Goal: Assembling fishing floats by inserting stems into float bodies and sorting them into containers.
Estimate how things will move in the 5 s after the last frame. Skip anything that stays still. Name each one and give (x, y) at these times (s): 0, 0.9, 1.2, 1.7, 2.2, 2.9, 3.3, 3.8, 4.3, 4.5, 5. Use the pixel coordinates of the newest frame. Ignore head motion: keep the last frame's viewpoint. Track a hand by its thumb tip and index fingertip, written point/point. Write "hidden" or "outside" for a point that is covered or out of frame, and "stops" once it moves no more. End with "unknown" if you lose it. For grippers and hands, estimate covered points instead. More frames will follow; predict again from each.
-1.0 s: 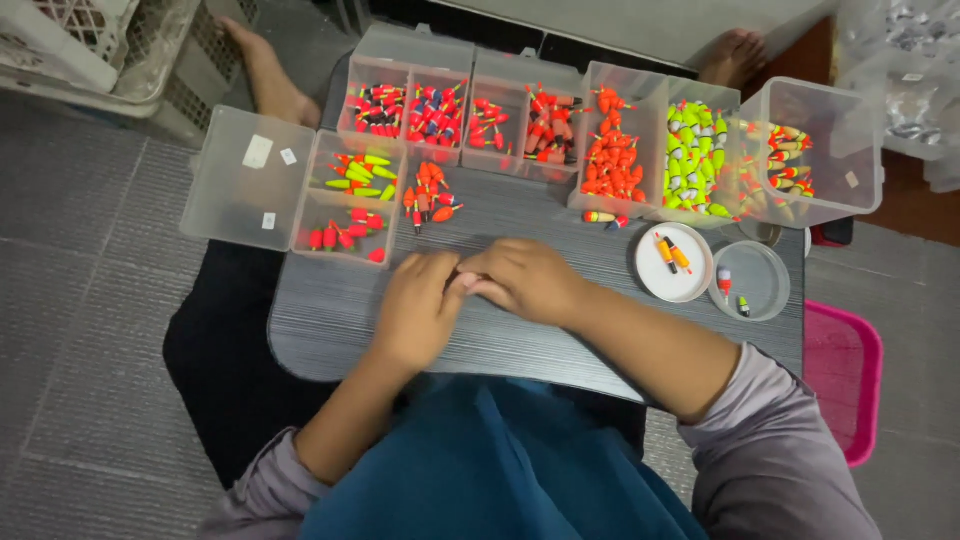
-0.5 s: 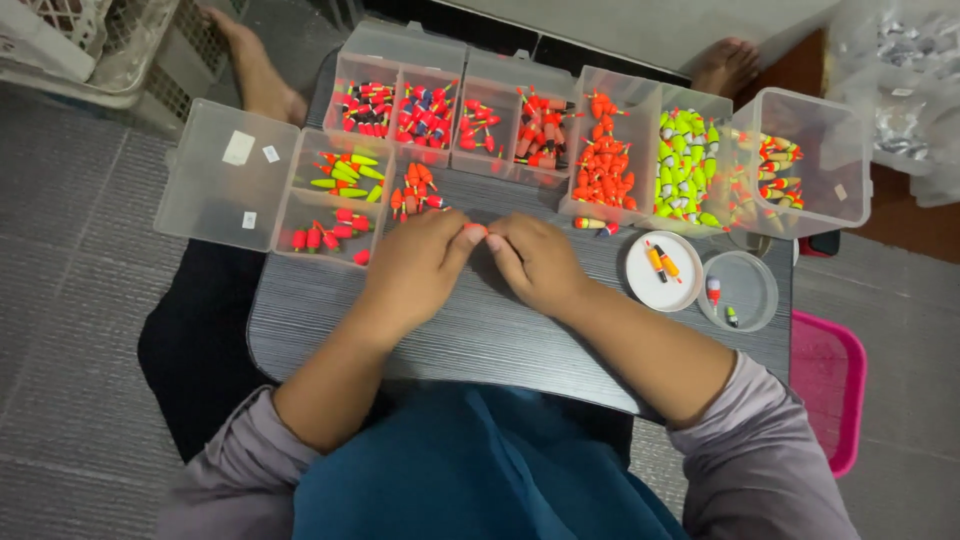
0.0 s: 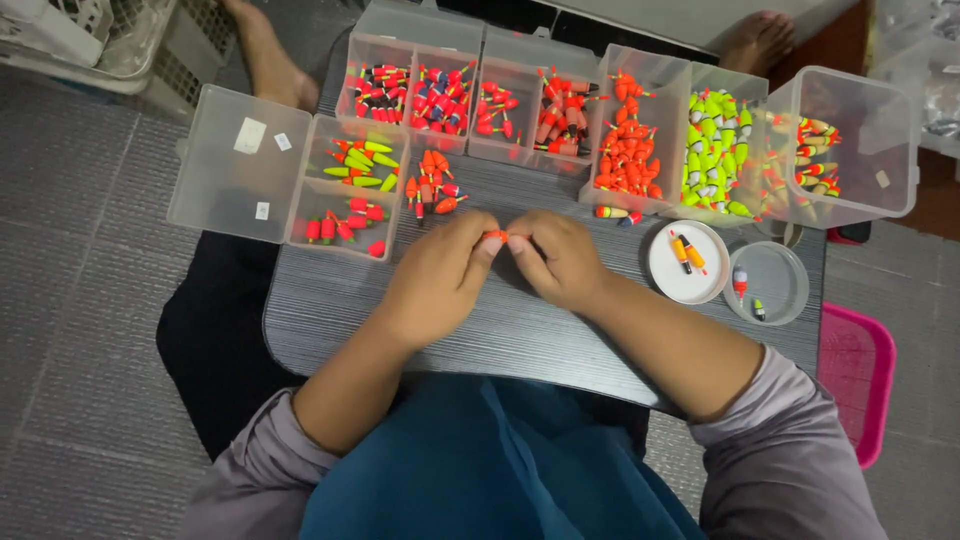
orange fishing float: (497, 235) (495, 233) (499, 237) (498, 242) (494, 238) (496, 226) (511, 222) (509, 226) (513, 217) (599, 138) hidden
left hand: (492, 231)/(494, 243) (497, 239)/(493, 231) (489, 231)/(489, 241) (489, 230)/(492, 247) (486, 227)/(488, 241) (495, 233)/(498, 221) (500, 217)/(499, 233) (496, 212)/(501, 242) (506, 229)/(507, 228) (514, 267)/(504, 264) (521, 335)/(512, 323)
right hand: (512, 238)/(501, 234) (514, 235)/(506, 239) (515, 234)/(504, 240) (510, 240)/(502, 245) (509, 236)/(501, 239) (512, 233)/(503, 230) (524, 227)/(527, 224) (524, 230)/(523, 220) (540, 220)/(536, 206) (612, 151)/(619, 139) (446, 216)/(446, 203)

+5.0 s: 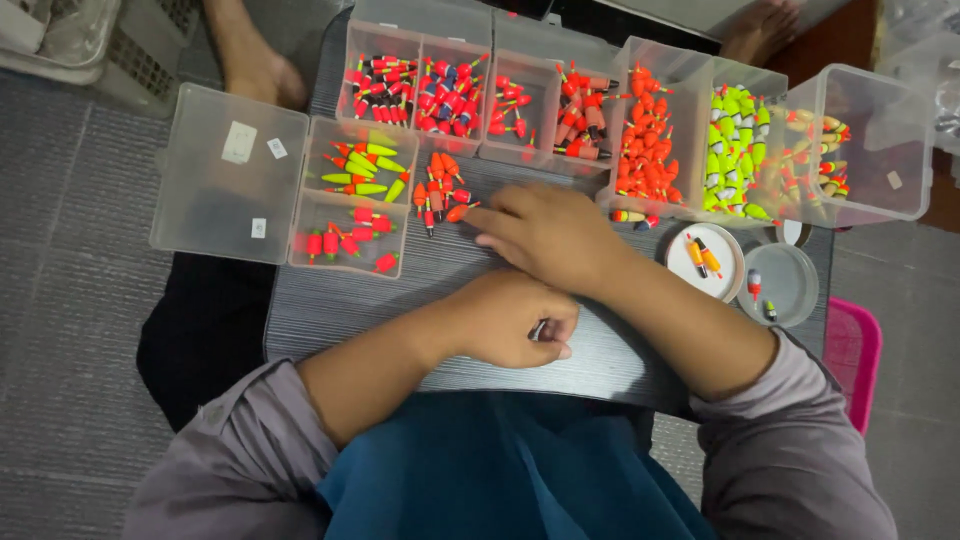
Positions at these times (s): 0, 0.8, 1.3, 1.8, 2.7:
orange fishing float: (458, 213) (577, 246) (563, 280) stops
left hand: (561, 357)/(550, 344) (564, 313)/(556, 323) (562, 270)/(557, 295) (564, 273)/(561, 283) (567, 286)/(561, 283)
right hand: (481, 234)/(478, 218) (576, 260)/(584, 236) (575, 285)/(577, 270) (585, 284)/(575, 276) (582, 288)/(584, 283)

